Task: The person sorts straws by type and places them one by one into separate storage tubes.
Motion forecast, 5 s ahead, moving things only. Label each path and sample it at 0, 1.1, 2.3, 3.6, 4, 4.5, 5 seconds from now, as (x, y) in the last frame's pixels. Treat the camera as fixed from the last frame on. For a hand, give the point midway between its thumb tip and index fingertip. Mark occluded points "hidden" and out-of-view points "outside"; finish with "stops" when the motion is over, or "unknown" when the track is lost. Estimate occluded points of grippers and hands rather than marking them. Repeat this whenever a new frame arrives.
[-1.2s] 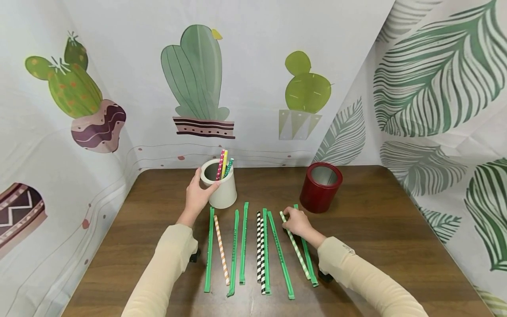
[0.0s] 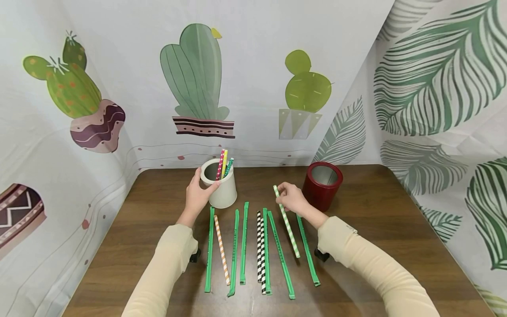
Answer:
green and white striped straw: (287, 222) (265, 178) (247, 152) (231, 163) stops
right hand: (278, 195) (275, 153) (263, 138) (235, 158) (232, 164) (240, 168) (247, 181)

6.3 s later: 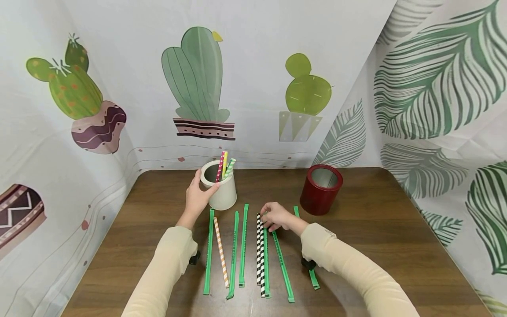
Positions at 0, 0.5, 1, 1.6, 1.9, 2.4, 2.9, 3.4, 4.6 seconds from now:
black and white striped straw: (262, 257) (258, 258) (255, 257) (263, 256) (263, 255) (264, 254) (260, 237) (258, 213) (251, 174)
right hand: (262, 218) (257, 222) (253, 227) (256, 229) (257, 228) (256, 225) (254, 206) (257, 184) (258, 155)

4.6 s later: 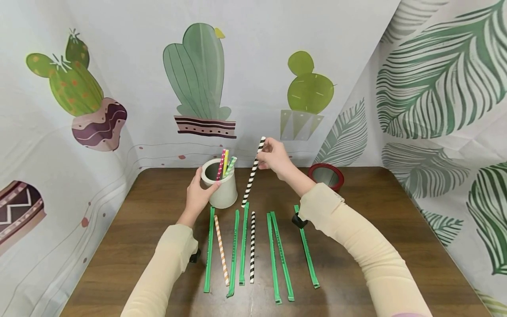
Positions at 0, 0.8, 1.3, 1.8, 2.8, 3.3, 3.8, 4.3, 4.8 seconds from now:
black and white striped straw: (253, 173) (243, 151) (238, 156) (233, 159) (229, 165) stops
right hand: (260, 153) (255, 139) (247, 144) (239, 149) (231, 166) (240, 172) (244, 185) (250, 198) (252, 209)

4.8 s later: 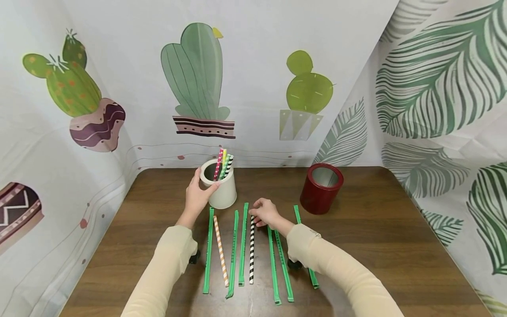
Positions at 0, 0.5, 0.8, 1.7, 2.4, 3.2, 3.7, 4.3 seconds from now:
black and white striped straw: (252, 248) (252, 248) (251, 247) (256, 245) (258, 246) (258, 224) (258, 206) (255, 185)
right hand: (251, 210) (251, 220) (251, 222) (252, 221) (252, 220) (254, 198) (256, 179) (259, 158)

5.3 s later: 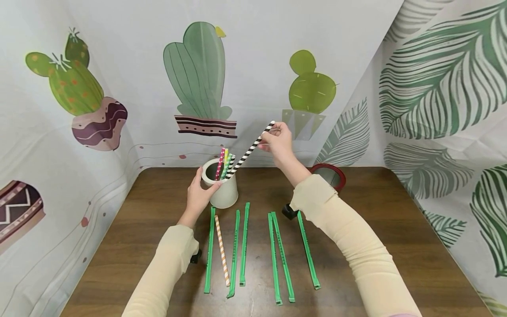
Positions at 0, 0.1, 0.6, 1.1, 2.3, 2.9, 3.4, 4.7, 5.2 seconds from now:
black and white striped straw: (250, 151) (249, 151) (243, 152) (235, 158) (230, 166) stops
right hand: (267, 132) (266, 133) (256, 139) (245, 149) (233, 166) (234, 175) (232, 187) (219, 225) (218, 230)

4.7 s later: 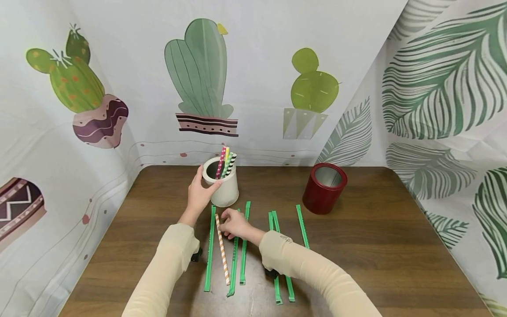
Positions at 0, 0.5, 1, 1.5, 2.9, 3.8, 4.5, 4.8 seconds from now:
orange and white striped straw: (223, 249) (222, 249) (229, 249) (232, 248) (240, 198) (245, 155) (245, 151) (241, 155)
right hand: (220, 224) (218, 229) (222, 231) (223, 231) (243, 180) (255, 141) (253, 142) (245, 148)

